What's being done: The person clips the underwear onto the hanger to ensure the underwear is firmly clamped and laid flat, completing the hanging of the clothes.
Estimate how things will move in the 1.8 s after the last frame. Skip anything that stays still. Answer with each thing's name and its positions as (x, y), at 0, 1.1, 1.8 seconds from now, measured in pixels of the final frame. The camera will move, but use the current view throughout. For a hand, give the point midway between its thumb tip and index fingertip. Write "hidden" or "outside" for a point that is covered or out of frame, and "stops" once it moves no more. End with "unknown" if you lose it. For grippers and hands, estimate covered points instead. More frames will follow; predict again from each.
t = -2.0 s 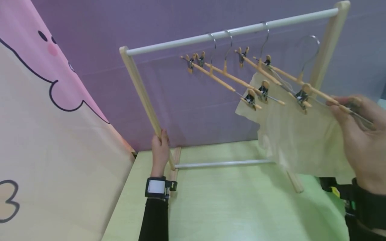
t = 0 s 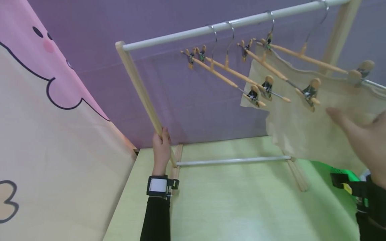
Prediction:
left hand: (169, 131) (169, 136) (175, 147)
right hand: (356, 98) (304, 148) unknown

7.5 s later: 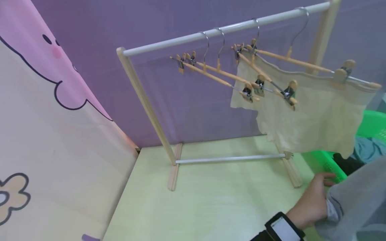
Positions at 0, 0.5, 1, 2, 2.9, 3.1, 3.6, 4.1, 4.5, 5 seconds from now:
gray boxer briefs: hidden (337, 196) (297, 196) (254, 201) (253, 189) (252, 187) (238, 191) (244, 178) (246, 174) (246, 167)

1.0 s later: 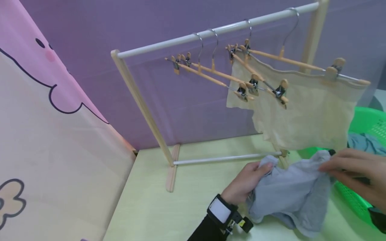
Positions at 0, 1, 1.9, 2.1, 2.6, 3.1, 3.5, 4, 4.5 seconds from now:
gray boxer briefs: (294, 193) (251, 199) (251, 187) (250, 186) (236, 190) (242, 178) (244, 173) (244, 166) (226, 169)
left hand: (275, 168) (253, 164) (223, 174) (219, 168) (221, 157) (232, 166) (225, 169) (211, 160) (190, 151)

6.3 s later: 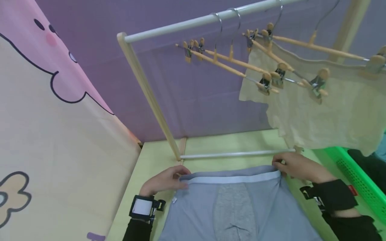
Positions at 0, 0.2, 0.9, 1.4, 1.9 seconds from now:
left hand: (190, 181) (191, 181) (190, 174) (179, 158) unknown

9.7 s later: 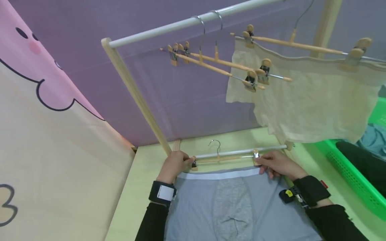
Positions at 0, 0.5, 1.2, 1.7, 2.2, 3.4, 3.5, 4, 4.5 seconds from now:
gray boxer briefs: (232, 206) (232, 206) (232, 206) (232, 206) (238, 206) (240, 204) (240, 203) (240, 203) (236, 203)
wooden clip hanger: (220, 161) (220, 161) (215, 161) (217, 162) (217, 162) (218, 164) (218, 164) (219, 165) (237, 162)
left hand: (194, 162) (210, 156) (261, 152) (263, 154) (262, 152) (262, 150) (262, 150) (264, 153) (245, 153)
right hand: (256, 163) (258, 164) (259, 159) (260, 161) (267, 165) (263, 161) stops

